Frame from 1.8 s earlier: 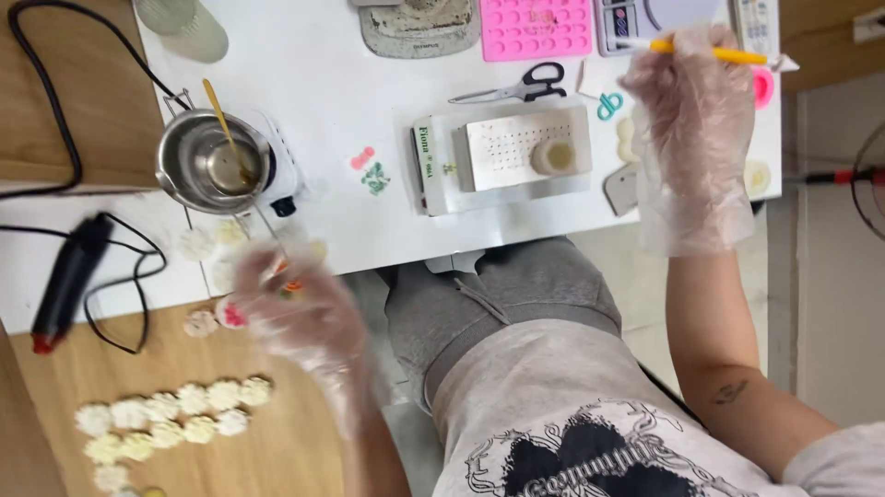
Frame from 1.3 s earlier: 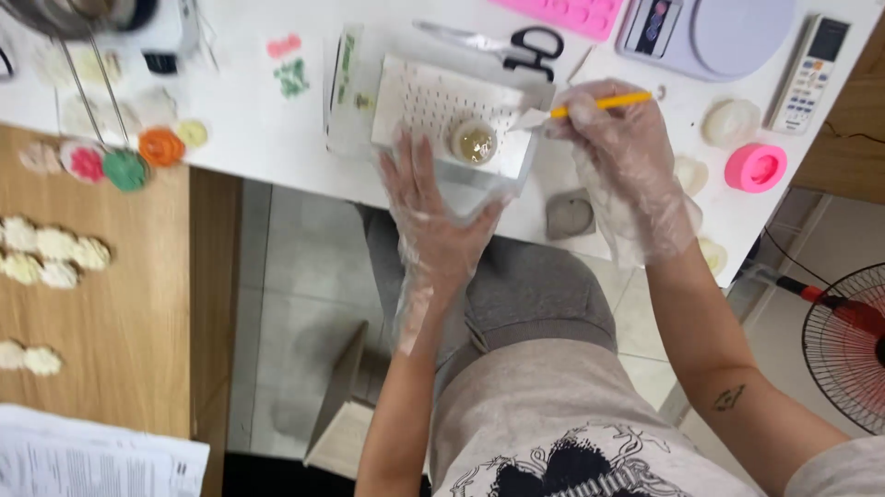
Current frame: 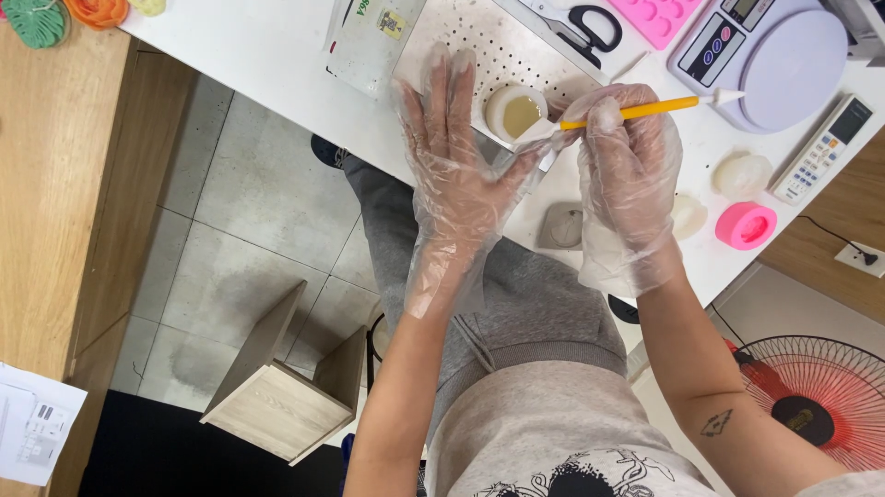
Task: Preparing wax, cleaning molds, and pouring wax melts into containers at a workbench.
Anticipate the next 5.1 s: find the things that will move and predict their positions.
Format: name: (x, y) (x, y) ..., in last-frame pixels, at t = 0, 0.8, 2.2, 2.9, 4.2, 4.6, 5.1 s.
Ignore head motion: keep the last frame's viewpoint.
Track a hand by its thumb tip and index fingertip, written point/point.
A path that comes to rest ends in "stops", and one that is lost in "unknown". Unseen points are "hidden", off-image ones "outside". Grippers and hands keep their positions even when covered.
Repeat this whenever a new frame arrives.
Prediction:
yellow sculpting tool with white tips: (629, 112) (627, 117) (621, 127) (621, 125) outside outside outside
left hand: (544, 149)/(463, 67) (548, 151)/(467, 66) (548, 152)/(469, 72) (545, 152)/(463, 75) outside outside outside
right hand: (607, 113)/(593, 118) (600, 113)/(583, 118) (594, 121)/(580, 125) (598, 117)/(582, 124) outside outside outside

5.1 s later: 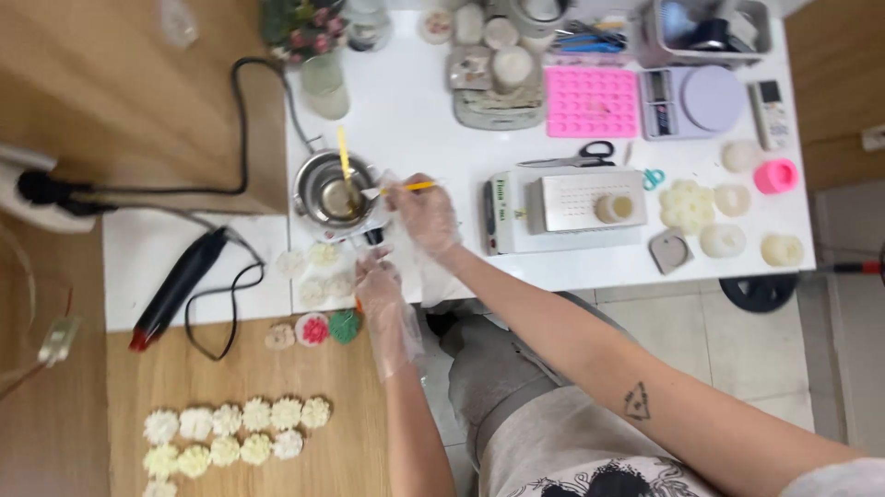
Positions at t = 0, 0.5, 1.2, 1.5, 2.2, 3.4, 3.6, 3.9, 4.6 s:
yellow sculpting tool with white tips: (407, 186) (474, 249) (583, 332) (624, 316) (646, 380) outside outside outside outside
left hand: (380, 254)/(383, 253) (369, 253)/(387, 254) (523, 274)/(545, 251) (585, 272)/(590, 253) (633, 342)/(607, 332) outside outside outside outside
right hand: (394, 186)/(396, 198) (450, 255)/(452, 253) (572, 321)/(571, 290) (625, 328)/(623, 300) (741, 288)/(667, 310) outside outside outside outside

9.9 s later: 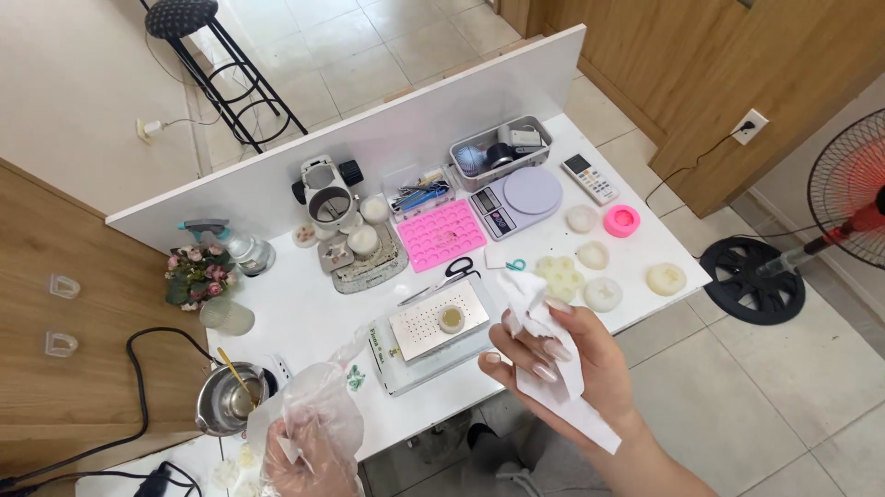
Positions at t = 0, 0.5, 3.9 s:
yellow sculpting tool with white tips: (297, 457) (273, 414) hidden
white paper tissue: (548, 352) (491, 238) hidden
clear plastic glove: (315, 398) (293, 356) hidden
left hand: (304, 420)/(309, 421) (278, 379)/(280, 378) unknown
right hand: (563, 305)/(546, 331) (511, 213)/(467, 200) unknown

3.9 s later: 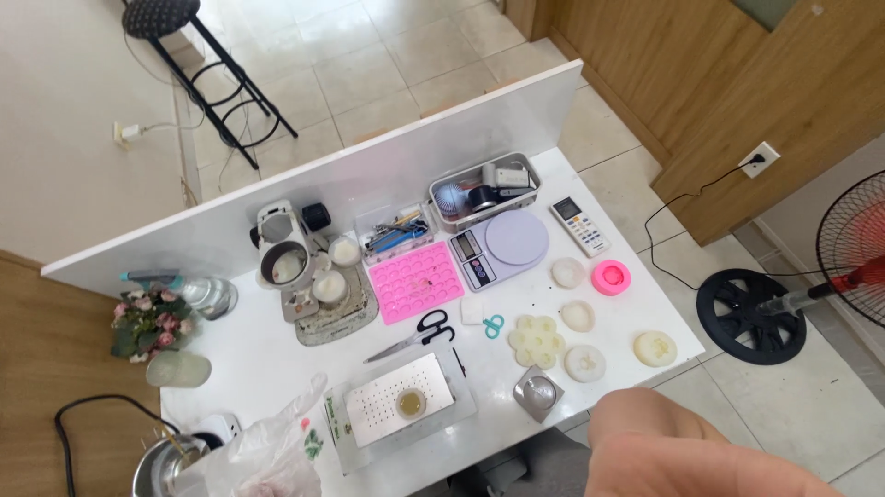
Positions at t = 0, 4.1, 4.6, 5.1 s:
white paper tissue: hidden (485, 289) (500, 302) (537, 373)

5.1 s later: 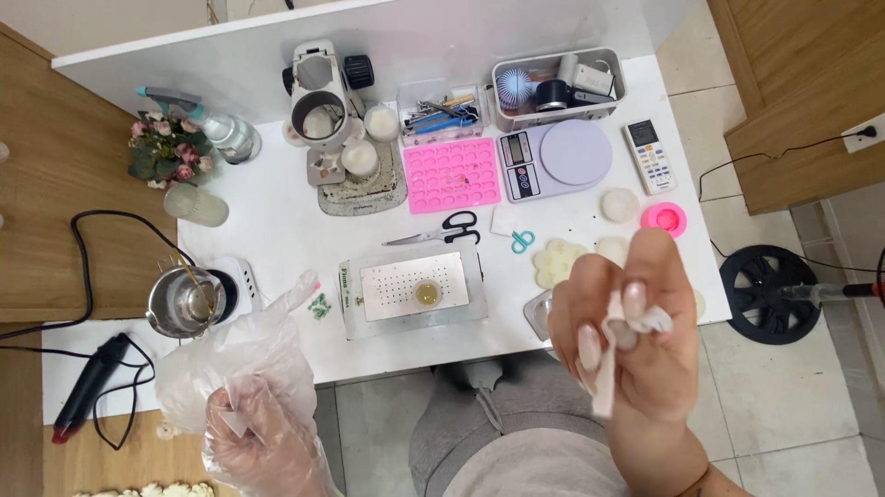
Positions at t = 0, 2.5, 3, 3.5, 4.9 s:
yellow sculpting tool with white tips: (246, 429) outside outside (307, 395) hidden
clear plastic glove: (238, 353) (392, 488) (338, 428) (326, 322) (240, 223)
left hand: (251, 381)/(263, 388) outside outside/(289, 481) (240, 366)/(246, 344) (247, 325)/(218, 309)
right hand: (618, 314)/(624, 290) (406, 434)/(401, 435) (426, 361)/(400, 383) (423, 285)/(368, 287) (292, 245)/(278, 221)

